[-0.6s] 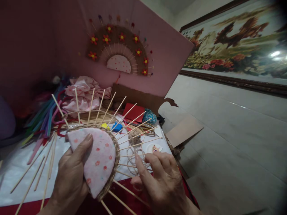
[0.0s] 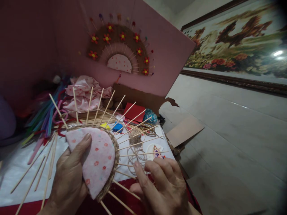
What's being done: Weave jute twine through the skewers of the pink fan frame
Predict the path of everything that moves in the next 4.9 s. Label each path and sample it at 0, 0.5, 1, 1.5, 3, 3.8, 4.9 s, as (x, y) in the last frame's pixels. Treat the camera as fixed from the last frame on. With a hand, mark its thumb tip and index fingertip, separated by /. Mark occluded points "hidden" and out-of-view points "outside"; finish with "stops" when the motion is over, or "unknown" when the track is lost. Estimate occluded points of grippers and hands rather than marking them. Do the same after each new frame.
left hand: (94, 139)/(95, 135) (95, 140)/(96, 135) (95, 139)/(96, 135) (95, 139)/(95, 136) (96, 141)/(97, 136) (97, 142)/(98, 137) (100, 143)/(99, 137)
right hand: (133, 185)/(135, 164) (133, 178)/(136, 158) (131, 180)/(135, 158) (132, 188)/(136, 163) (132, 181)/(135, 160) (137, 182)/(138, 162) (140, 177)/(138, 159)

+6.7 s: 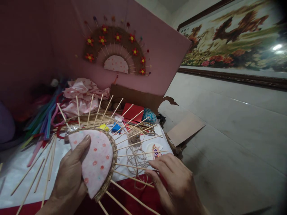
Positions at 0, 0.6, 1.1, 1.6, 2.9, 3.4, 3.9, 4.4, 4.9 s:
pink fan frame with skewers: (96, 158) (105, 145) (101, 134) (104, 113) (102, 114) (104, 115) (100, 107) (104, 101) (97, 92)
jute twine: (137, 162) (139, 164) (137, 161) (139, 159) (136, 158) (136, 158) (136, 158) (138, 153) (140, 153)
bunch of loose wooden skewers: (43, 167) (43, 167) (43, 167) (43, 167) hidden (36, 150) (48, 144) stops
left hand: (94, 142)/(96, 134) (119, 152)/(121, 149) (113, 141)/(115, 134) (116, 117)/(115, 113) (115, 115)/(115, 114) (116, 116)/(116, 113) (110, 113)/(111, 108) (113, 108)/(115, 105) (108, 103)/(109, 101)
right hand: (152, 169)/(150, 167) (154, 159)/(152, 165) (143, 168)/(137, 154) (150, 158)/(147, 147) unknown

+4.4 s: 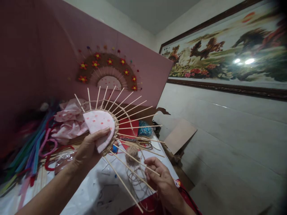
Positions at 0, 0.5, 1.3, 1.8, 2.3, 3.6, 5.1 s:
pink fan frame with skewers: (101, 126) (95, 119) (96, 123) (101, 126) (104, 127) (106, 130) (108, 129)
jute twine: (139, 176) (141, 176) (126, 176) (125, 176) (127, 174) (134, 176) (141, 177)
left hand: (111, 132)/(112, 129) (106, 128)/(107, 125) (107, 128)/(108, 126) (112, 131)/(113, 129) (118, 136)/(116, 129) (122, 143)/(126, 133) (126, 140)/(135, 138)
right hand: (147, 166)/(146, 165) (153, 160)/(152, 165) (123, 169)/(122, 176) (122, 171)/(123, 175) (131, 168)/(131, 172) (139, 163)/(138, 167) (154, 155)/(151, 157)

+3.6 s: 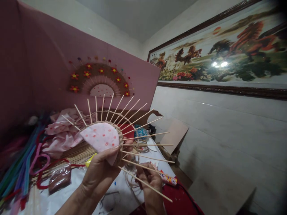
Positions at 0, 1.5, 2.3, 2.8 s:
floral hot glue gun: (166, 177) (166, 177) (166, 177) (160, 170)
jute twine: (134, 179) (140, 179) (141, 182) (141, 182)
left hand: (120, 148)/(122, 138) (123, 145)/(132, 142) (122, 143)/(129, 140) (121, 143)/(128, 140)
right hand: (137, 166)/(137, 171) (151, 156)/(149, 159) (164, 175)/(159, 165) (166, 181)/(161, 173)

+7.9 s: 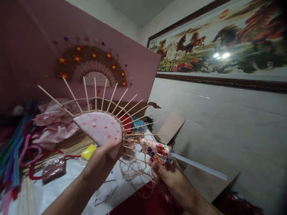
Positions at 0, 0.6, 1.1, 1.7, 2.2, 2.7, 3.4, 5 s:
pink fan frame with skewers: (102, 128) (103, 129) (103, 130) (102, 129) (101, 129) (102, 129) (96, 129) (90, 126)
floral hot glue gun: (157, 152) (156, 151) (156, 151) (154, 153) (151, 156) (160, 152) (180, 146) hidden
left hand: (121, 140)/(129, 136) (121, 140)/(129, 136) (121, 140)/(128, 136) (122, 140)/(129, 137) (123, 139)/(130, 138) (122, 140)/(129, 138) (116, 135)/(122, 134) (115, 134)/(119, 130)
right hand: (152, 162)/(156, 178) (151, 160)/(152, 173) (150, 161)/(154, 174) (150, 164)/(148, 161) (145, 169)/(149, 169) (155, 161)/(156, 178) (175, 150)/(163, 148) (143, 146)/(142, 147)

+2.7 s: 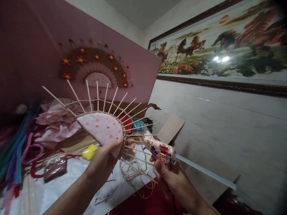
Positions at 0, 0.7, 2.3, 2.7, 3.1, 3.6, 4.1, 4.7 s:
pink fan frame with skewers: (104, 129) (99, 128) (93, 125) (96, 126) (99, 128) (101, 128) stops
floral hot glue gun: (161, 152) (180, 146) hidden (172, 172) stops
left hand: (123, 140)/(130, 138) (117, 134)/(124, 133) (117, 134)/(121, 130) unknown
right hand: (155, 161)/(156, 178) (175, 150)/(164, 148) (144, 146)/(143, 147) (142, 145)/(142, 146) (144, 146)/(140, 148) (143, 144)/(142, 147) (141, 146)/(140, 150) (141, 147)/(139, 151)

